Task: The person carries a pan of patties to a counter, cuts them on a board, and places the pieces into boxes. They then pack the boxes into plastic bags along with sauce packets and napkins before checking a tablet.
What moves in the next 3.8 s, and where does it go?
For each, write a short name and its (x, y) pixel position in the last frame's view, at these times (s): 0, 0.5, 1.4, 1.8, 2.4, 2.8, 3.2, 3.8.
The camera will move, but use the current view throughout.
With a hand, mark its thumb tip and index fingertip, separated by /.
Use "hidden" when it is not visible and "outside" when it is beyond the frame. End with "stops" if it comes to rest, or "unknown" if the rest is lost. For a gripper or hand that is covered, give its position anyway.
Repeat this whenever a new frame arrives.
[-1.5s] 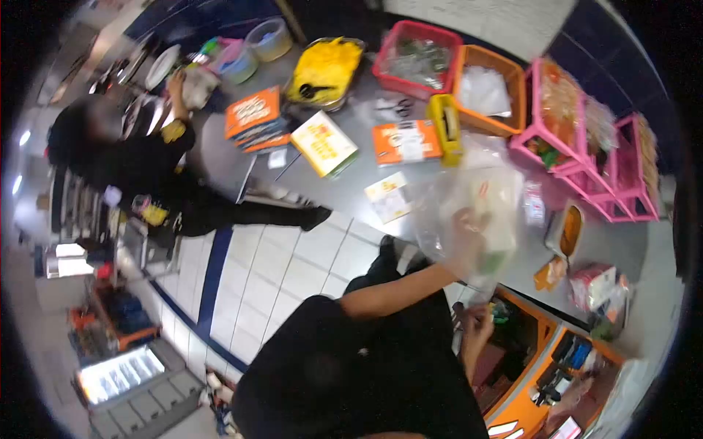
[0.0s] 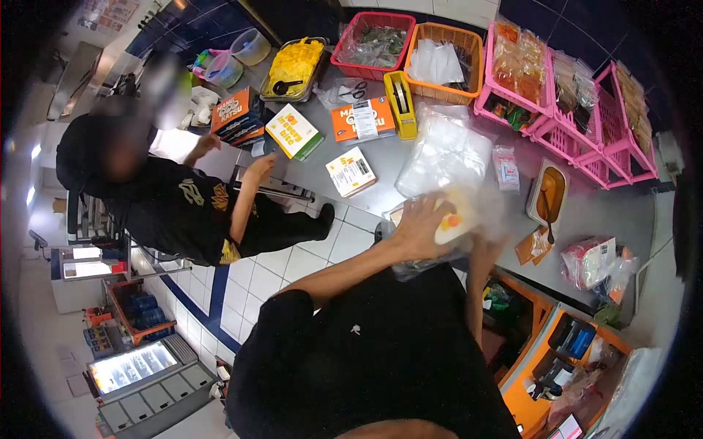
clear plastic bag: (450, 228) (460, 214) (450, 212) (455, 207) (475, 209) (477, 235) (483, 243) (476, 235)
white, yellow and green food box: (456, 216) (462, 191) (448, 201) (448, 196) (468, 199) (485, 225) hidden hidden
white, yellow and green food box: (294, 132) (294, 132) (277, 124) (344, 123) (367, 143) (366, 147) (420, 204) (431, 181)
left hand: (446, 246)/(453, 213) (457, 220)/(458, 188) (280, 98)/(279, 105) (320, 101)/(320, 105) (364, 152)/(383, 123) (383, 171)/(427, 122) (462, 247)/(495, 209) (454, 239)/(456, 200)
right hand: (475, 232)/(492, 223) (477, 270)/(482, 257) (498, 209)/(507, 205) (510, 201)/(510, 204) (538, 199)/(526, 203) (524, 210)/(515, 205) (503, 237)/(497, 232) (473, 240)/(469, 237)

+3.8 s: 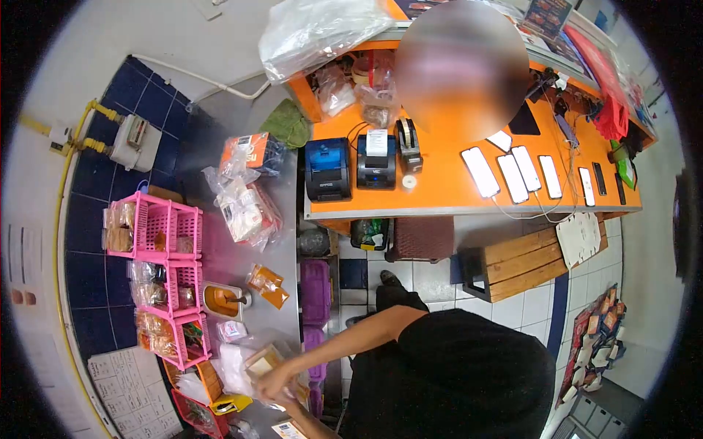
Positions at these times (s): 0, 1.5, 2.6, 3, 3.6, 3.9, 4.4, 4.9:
clear plastic bag: (272, 371) (271, 370) (271, 372) (270, 373) (271, 369) (270, 371) (268, 373) (258, 374)
left hand: (289, 375)/(262, 381) (278, 361)/(248, 368) (275, 363)/(246, 368) (275, 363)/(247, 369) (275, 362)/(247, 369) (275, 362)/(246, 368) (278, 369)/(249, 373) (283, 385)/(257, 378)
right hand: (261, 401)/(264, 397) (447, 86)/(447, 84) (420, 106)/(434, 86) (421, 105)/(433, 87) (450, 75)/(458, 55) (438, 107)/(444, 89) (302, 396)/(299, 392) (287, 407)/(273, 404)

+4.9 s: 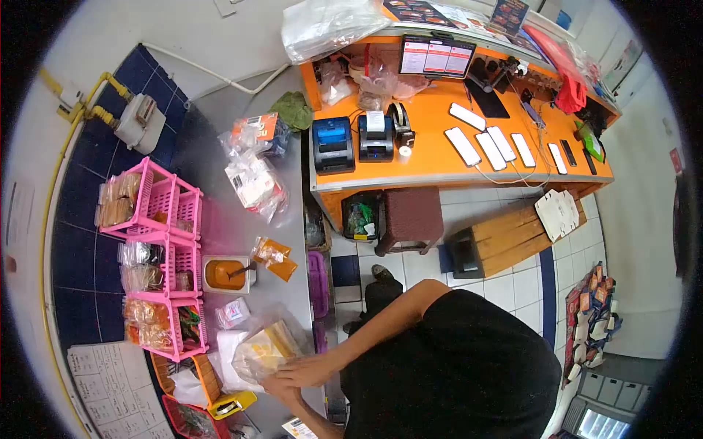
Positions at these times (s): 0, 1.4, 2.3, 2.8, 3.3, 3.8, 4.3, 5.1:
clear plastic bag: (267, 353) (285, 345) (291, 331) (280, 341) (278, 366) (272, 352) (279, 363) (282, 369)
white, yellow and green food box: (271, 350) (290, 330) (295, 323) (292, 335) (275, 370) (271, 351) (275, 361) (280, 377)
small white box with receipt: (298, 429) (298, 429) (298, 429) (298, 429) (302, 423) (272, 409) (268, 359) (270, 363)
left hand: (294, 368)/(264, 363) (263, 418)/(265, 419) (298, 351)/(270, 361) (290, 360)/(270, 367) (292, 436)/outside (274, 424)/(243, 432) (277, 381)/(263, 386) (186, 392)/(189, 393)
right hand: (305, 386)/(288, 383) (293, 363)/(277, 384) (242, 318)/(235, 317) (224, 361)/(222, 352) (218, 369)/(222, 369) (235, 365)/(227, 368) (221, 362)/(217, 366) (183, 393)/(179, 381)

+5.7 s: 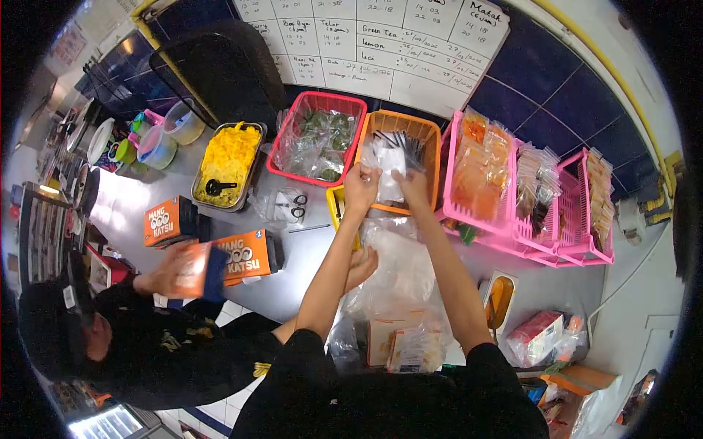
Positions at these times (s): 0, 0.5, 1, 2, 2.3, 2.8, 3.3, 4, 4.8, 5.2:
clear plastic bag: (393, 342) (393, 342) (393, 342) (409, 357) (411, 355) (405, 351) (400, 346) (402, 352) (399, 409) (388, 399)
white, yellow and green food box: (387, 340) (387, 340) (387, 340) hidden hidden hidden hidden hidden (414, 396) hidden
small white box with receipt: (415, 350) (415, 350) (415, 350) (408, 360) (406, 363) (417, 350) (413, 341) (407, 349) (387, 411) (391, 390)
white napkin packet: (388, 170) (389, 167) (392, 158) (474, 367) (472, 366) hidden hidden hidden hidden hidden
left hand: (377, 171)/(370, 172) (383, 167)/(378, 170) (414, 170)/(397, 143) (461, 377)/(469, 366) (460, 385)/(460, 373) (385, 420)/(397, 414) (401, 361)/(406, 355) (427, 365)/(408, 360) outside outside
right hand: (393, 172)/(397, 175) (391, 170)/(408, 156) (405, 158)/(392, 155) (475, 370)/(481, 364) (482, 381)/(491, 377) (392, 406)/(396, 392) (440, 397)/(455, 373) (388, 394)/(392, 386) (382, 406)/(378, 404) (342, 429)/(337, 418)

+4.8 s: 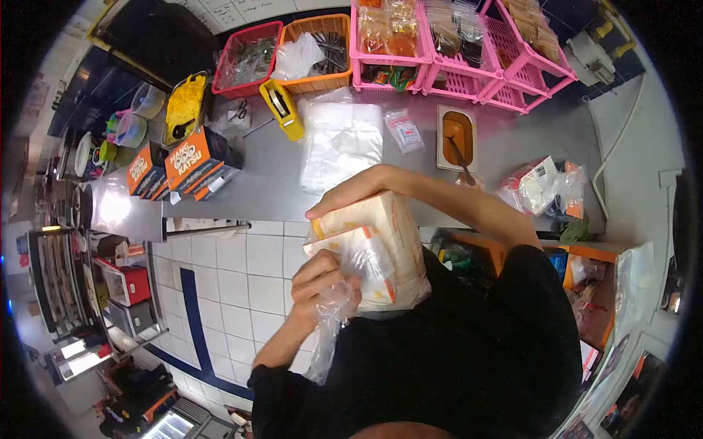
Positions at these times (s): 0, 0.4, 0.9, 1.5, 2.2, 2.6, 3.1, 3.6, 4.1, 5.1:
clear plastic bag: (366, 263) (291, 238) (257, 189) (231, 177) (254, 175) (245, 181) (257, 197) (242, 201) (242, 190) (235, 191)
small white box with receipt: (351, 267) (299, 225) (260, 195) (234, 177) (253, 185) (245, 189) (251, 209) (246, 207) (244, 207) (238, 207)
thin zip tie: hidden hidden hidden hidden hidden (231, 99) (244, 168) (246, 205) (244, 186) (240, 190)
left hand: (355, 270)/(342, 288) (306, 257)/(295, 251) (262, 180)/(259, 173) (237, 199)/(236, 189) (236, 113)/(237, 113) (228, 102)/(232, 99) (238, 174)/(240, 169) (247, 202)/(247, 203) (239, 186)/(241, 188) (239, 196)/(241, 194)
right hand: (308, 219)/(321, 239) (248, 234)/(257, 240) (270, 224)/(274, 212) (244, 194)/(240, 175) (260, 199)/(252, 182) (255, 203)/(243, 187) (265, 206)/(259, 192) (252, 195)/(253, 189) (251, 190)/(251, 184) (245, 187)/(244, 181)

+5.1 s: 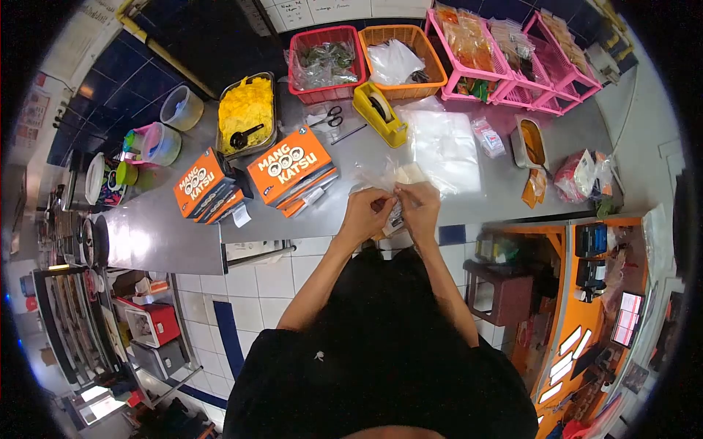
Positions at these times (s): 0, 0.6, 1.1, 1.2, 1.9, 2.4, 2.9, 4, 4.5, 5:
clear plastic bag: (393, 195) (399, 199) (405, 194) (403, 193) (579, 140) (592, 134) (582, 125) (558, 127) (566, 126) (566, 126)
white, yellow and green food box: hidden hidden hidden hidden (561, 134) (588, 134) (574, 130) (545, 130) (557, 126) (557, 126)
small white box with receipt: (392, 214) (397, 214) (404, 217) (408, 212) (601, 142) (595, 112) (583, 113) (563, 125) (577, 124) (577, 124)
thin zip tie: (393, 194) (399, 190) (410, 191) (406, 185) hidden hidden hidden hidden hidden hidden
left hand: (394, 201)/(392, 199) (394, 194)/(390, 195) (404, 192)/(396, 191) (406, 189)/(398, 184) (552, 166)/(555, 144) (454, 182)/(449, 179) (437, 155)/(435, 141) (438, 148)/(437, 148) (432, 148)/(433, 147) (432, 157)/(430, 157)
right hand: (399, 192)/(399, 185) (406, 191)/(405, 188) (423, 198)/(425, 197) (428, 199)/(431, 193) (626, 142)/(628, 136) (616, 129)/(616, 138) (596, 112)/(597, 110) (573, 124)/(575, 116) (488, 167)/(486, 164) (452, 197)/(449, 197)

